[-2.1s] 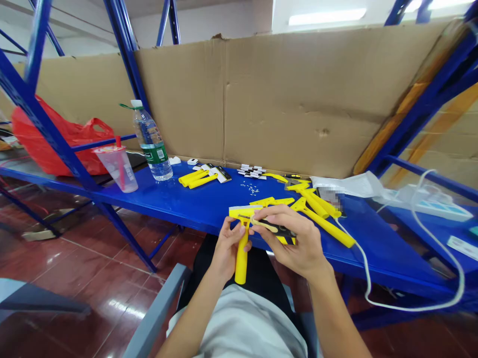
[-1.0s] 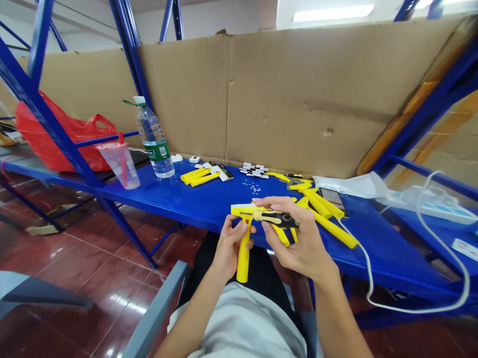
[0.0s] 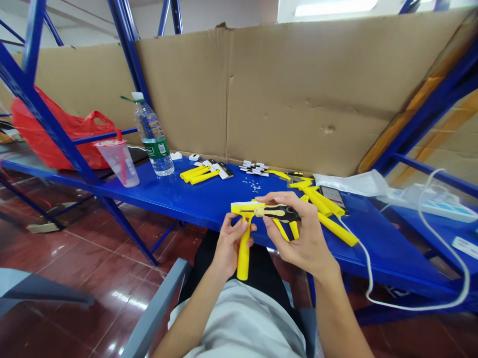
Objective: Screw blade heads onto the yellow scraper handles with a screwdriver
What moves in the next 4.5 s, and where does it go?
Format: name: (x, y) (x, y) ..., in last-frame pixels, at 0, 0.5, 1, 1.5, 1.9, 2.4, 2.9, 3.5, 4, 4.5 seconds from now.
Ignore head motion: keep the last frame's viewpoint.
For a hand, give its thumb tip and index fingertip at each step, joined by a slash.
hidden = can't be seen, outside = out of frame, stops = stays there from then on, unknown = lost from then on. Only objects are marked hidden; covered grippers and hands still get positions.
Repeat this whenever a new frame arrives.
black and yellow screwdriver: (274, 212) (276, 215) (278, 219) (274, 223) (271, 226) (269, 221) (269, 219) (272, 216) (381, 201) (377, 204)
right hand: (265, 222)/(274, 200) (264, 223)/(273, 203) (260, 224)/(264, 209) (260, 229)/(263, 216) (257, 226)/(259, 218) (258, 223)/(255, 209) (256, 222)/(257, 211) (257, 219)/(266, 208) (349, 186)/(386, 184) (350, 187)/(364, 188)

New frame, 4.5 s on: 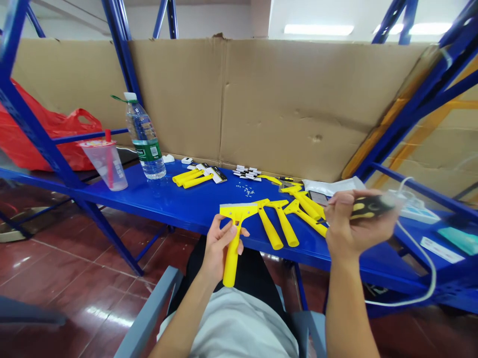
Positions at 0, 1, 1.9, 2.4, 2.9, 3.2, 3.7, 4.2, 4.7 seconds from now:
yellow scraper with blade: (233, 245) (221, 239) (230, 244) (230, 246) (229, 244) stops
black and yellow screwdriver: (362, 209) hidden hidden hidden hidden (254, 158) (256, 171) (255, 182) (257, 183)
black and white blade sleeve: hidden hidden hidden hidden hidden (243, 154) (242, 175) (241, 184) (245, 189)
left hand: (237, 225)/(229, 217) (223, 219)/(218, 213) (234, 224)/(231, 218) (235, 224)/(232, 218) (235, 223)/(233, 217) (234, 224)/(232, 217) (233, 223)/(228, 216) (231, 223)/(225, 217) (230, 223)/(224, 218)
right hand: (339, 193)/(351, 194) (268, 183)/(264, 175) (254, 172)/(249, 169) (255, 172)/(251, 169) (252, 172)/(249, 169) (256, 160)/(253, 155) (256, 175)/(250, 167) (247, 183)/(250, 182) (247, 182)/(252, 180)

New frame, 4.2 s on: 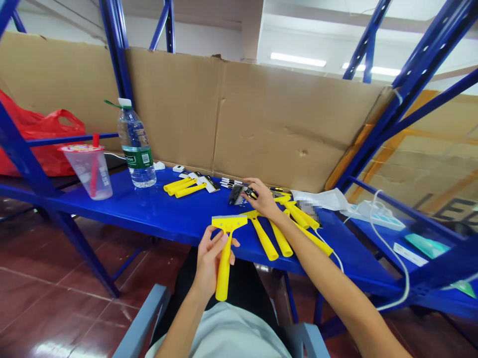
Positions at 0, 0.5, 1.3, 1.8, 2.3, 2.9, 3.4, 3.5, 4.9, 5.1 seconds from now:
yellow scraper with blade: (225, 256) (224, 256) (224, 256) (224, 256) (224, 257) (224, 257) (223, 207) (233, 171) (231, 169) (230, 168)
black and yellow screwdriver: (250, 193) (252, 194) (252, 195) (253, 194) (261, 190) (275, 194) (275, 193) (274, 193) (266, 203) (267, 201)
black and white blade sleeve: (236, 194) (240, 199) (241, 197) (241, 197) (243, 193) (261, 174) (262, 176) (259, 177) (244, 188) (246, 186)
left hand: (229, 235)/(222, 228) (228, 235)/(220, 229) (228, 235)/(221, 228) (229, 236)/(222, 227) (229, 236)/(222, 228) (229, 236)/(223, 227) (226, 188)/(217, 184) (232, 159)/(222, 157) (230, 160)/(223, 153) (229, 162)/(224, 153)
right hand: (242, 194)/(245, 193) (243, 193)/(247, 191) (243, 194)/(246, 190) (242, 195)/(247, 188) (248, 185)/(254, 192) (279, 162)/(274, 176) (279, 163)/(273, 175) (275, 165)/(271, 175) (249, 184)/(254, 188) (252, 182)/(256, 186)

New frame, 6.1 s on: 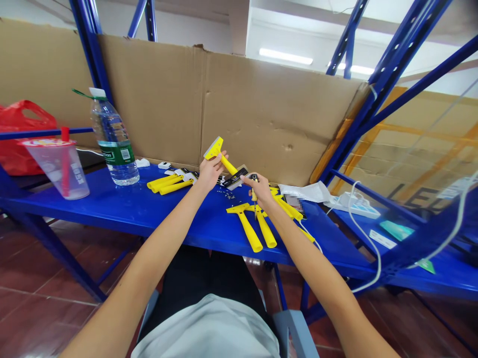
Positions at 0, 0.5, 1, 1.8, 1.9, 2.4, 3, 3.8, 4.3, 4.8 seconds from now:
yellow scraper with blade: (224, 161) (226, 161) (229, 163) (224, 157) (225, 157) (224, 157) (237, 148) (230, 164) stops
black and white blade sleeve: (237, 178) (240, 181) (243, 178) (243, 163) (245, 165) (239, 168) (240, 156) (214, 146) (224, 144) (221, 143)
left hand: (222, 155)/(218, 147) (225, 157)/(223, 149) (230, 159)/(227, 154) (223, 154)/(220, 146) (225, 154)/(223, 148) (225, 149)/(228, 151) (242, 167)/(239, 161) (217, 148)/(214, 145) (222, 149)/(227, 152) (227, 153)/(230, 148)
right hand: (239, 175)/(245, 180) (244, 172)/(249, 175) (248, 169)/(252, 172) (243, 170)/(247, 175) (242, 171)/(246, 175) (243, 169)/(243, 181) (247, 169)/(245, 171) (244, 170)/(242, 176) (240, 174)/(237, 178) (233, 179)/(240, 181)

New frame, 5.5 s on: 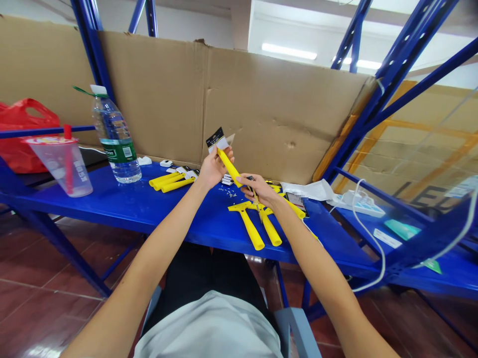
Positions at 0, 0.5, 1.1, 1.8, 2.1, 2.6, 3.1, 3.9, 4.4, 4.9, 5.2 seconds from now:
yellow scraper with blade: (228, 164) (221, 167) (240, 164) (198, 167) (181, 181) (180, 184) (179, 188) stops
black and yellow screwdriver: (253, 194) (251, 196) (257, 191) (263, 186) (264, 174) (254, 183) (252, 195) (278, 169) (264, 179) (263, 173) (262, 169)
black and white blade sleeve: (217, 141) (205, 150) (227, 153) (204, 146) (199, 172) (200, 180) stops
yellow scraper handle: (250, 226) (250, 226) (250, 226) (250, 226) (250, 226) (250, 226) (248, 230) (218, 210) (206, 236) stops
left hand: (218, 143)/(225, 145) (219, 149)/(219, 154) (236, 165)/(239, 161) (207, 145)/(208, 152) (202, 171)/(195, 173) (194, 175)/(188, 166) (243, 205)/(233, 205) (225, 207)/(225, 195) (210, 223)/(225, 221) stops
right hand: (235, 180)/(239, 183) (233, 180)/(235, 188) (246, 165)/(248, 173) (249, 164)/(250, 172) (249, 165)/(249, 170) (243, 190)/(247, 187) (243, 209)/(246, 205) (267, 161)/(266, 168) (262, 182)/(261, 179) unknown

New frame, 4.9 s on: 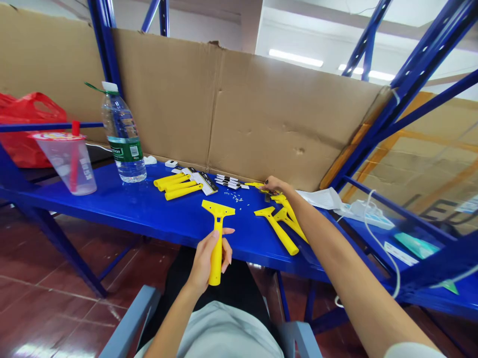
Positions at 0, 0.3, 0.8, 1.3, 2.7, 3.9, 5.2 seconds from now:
black and yellow screwdriver: (270, 179) (269, 175) (264, 168) (245, 193) (270, 174) (250, 194) (299, 227)
yellow scraper handle: (217, 243) (217, 244) (219, 248) (217, 260) (219, 239) (223, 255) (223, 254)
small yellow clamp plate: hidden (262, 176) (247, 166) (229, 193) (265, 175) (235, 195) (285, 197)
metal scraper blade: hidden (267, 190) (254, 184) (239, 213) hidden (244, 217) (236, 216)
left hand: (220, 230)/(234, 227) (220, 231)/(233, 225) (226, 232)/(224, 219) (233, 232)/(233, 230) (232, 217)/(234, 227) (248, 227)/(248, 231) (243, 221)/(241, 234)

